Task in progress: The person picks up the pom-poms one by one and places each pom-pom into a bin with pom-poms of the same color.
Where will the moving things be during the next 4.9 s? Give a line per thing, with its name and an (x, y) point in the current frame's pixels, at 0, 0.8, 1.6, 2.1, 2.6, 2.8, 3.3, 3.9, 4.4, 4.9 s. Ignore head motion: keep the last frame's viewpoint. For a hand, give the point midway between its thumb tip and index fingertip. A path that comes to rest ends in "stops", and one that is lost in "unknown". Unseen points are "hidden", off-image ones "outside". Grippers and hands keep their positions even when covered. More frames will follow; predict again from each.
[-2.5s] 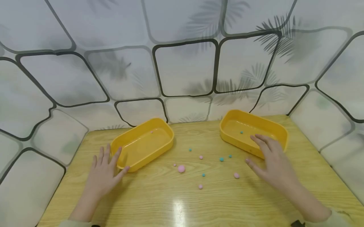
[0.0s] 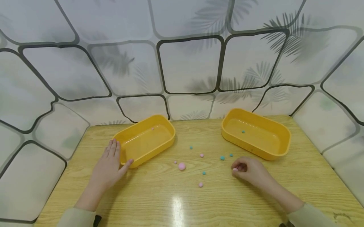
medium pink pom-pom: (235, 170) (220, 154) (194, 138) (177, 129) (165, 127) (163, 128) hidden hidden hidden hidden
right hand: (231, 170) (218, 153) (191, 137) (175, 129) (164, 126) (162, 128) (160, 131) (163, 127) (178, 126) (192, 132)

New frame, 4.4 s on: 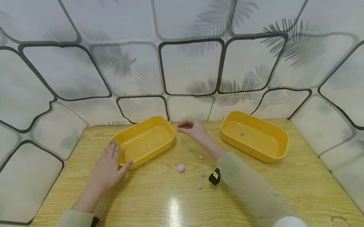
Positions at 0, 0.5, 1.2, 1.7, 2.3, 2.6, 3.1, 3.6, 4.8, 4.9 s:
small pink pom-pom: (201, 157) (201, 157) (201, 157) (201, 157) (201, 157) (201, 157) (201, 155) (200, 150) (178, 125) (173, 124)
right hand: (177, 128) (192, 133) (201, 146) (201, 153) (200, 157) (200, 157) (200, 156) (199, 150) (176, 125) (173, 124)

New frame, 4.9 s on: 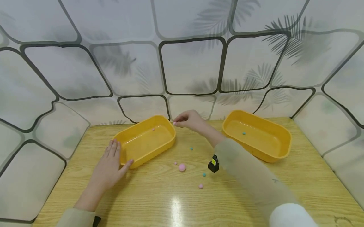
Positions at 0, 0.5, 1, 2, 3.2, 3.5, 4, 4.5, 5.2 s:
small pink pom-pom: (174, 124) (164, 124) (159, 127) (168, 136) stops
right hand: (174, 123) (164, 124) (159, 128) (160, 126) (183, 137) (190, 143) (198, 159) (201, 173) (201, 183)

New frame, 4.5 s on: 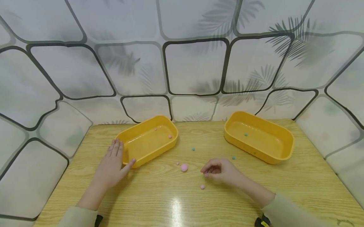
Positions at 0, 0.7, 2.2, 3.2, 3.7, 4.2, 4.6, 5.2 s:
small pink pom-pom: (202, 187) (202, 187) (202, 186) (201, 173) (195, 164) (187, 153) (181, 144) (172, 133)
right hand: (203, 174) (203, 183) (201, 187) (199, 175) (194, 164) (186, 153) (180, 145) (170, 134)

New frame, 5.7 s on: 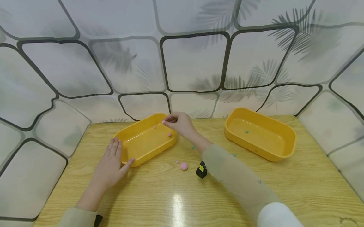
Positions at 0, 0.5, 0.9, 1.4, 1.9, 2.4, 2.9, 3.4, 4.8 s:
right hand: (163, 122) (158, 122) (157, 125) (159, 125) (160, 123) (162, 126) (169, 135) (175, 145) (181, 163)

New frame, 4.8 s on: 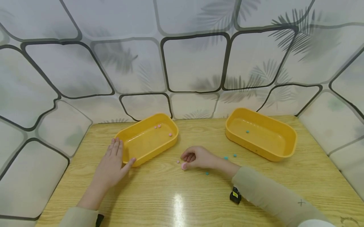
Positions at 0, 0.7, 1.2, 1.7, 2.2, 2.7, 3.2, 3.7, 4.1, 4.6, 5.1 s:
large pink pom-pom: (184, 166) (184, 164) (184, 163) (183, 162) (181, 151) (174, 141) (169, 130) (164, 125) (162, 125) stops
right hand: (182, 163) (183, 165) (182, 163) (182, 161) (180, 151) (173, 141) (168, 130) (163, 125) stops

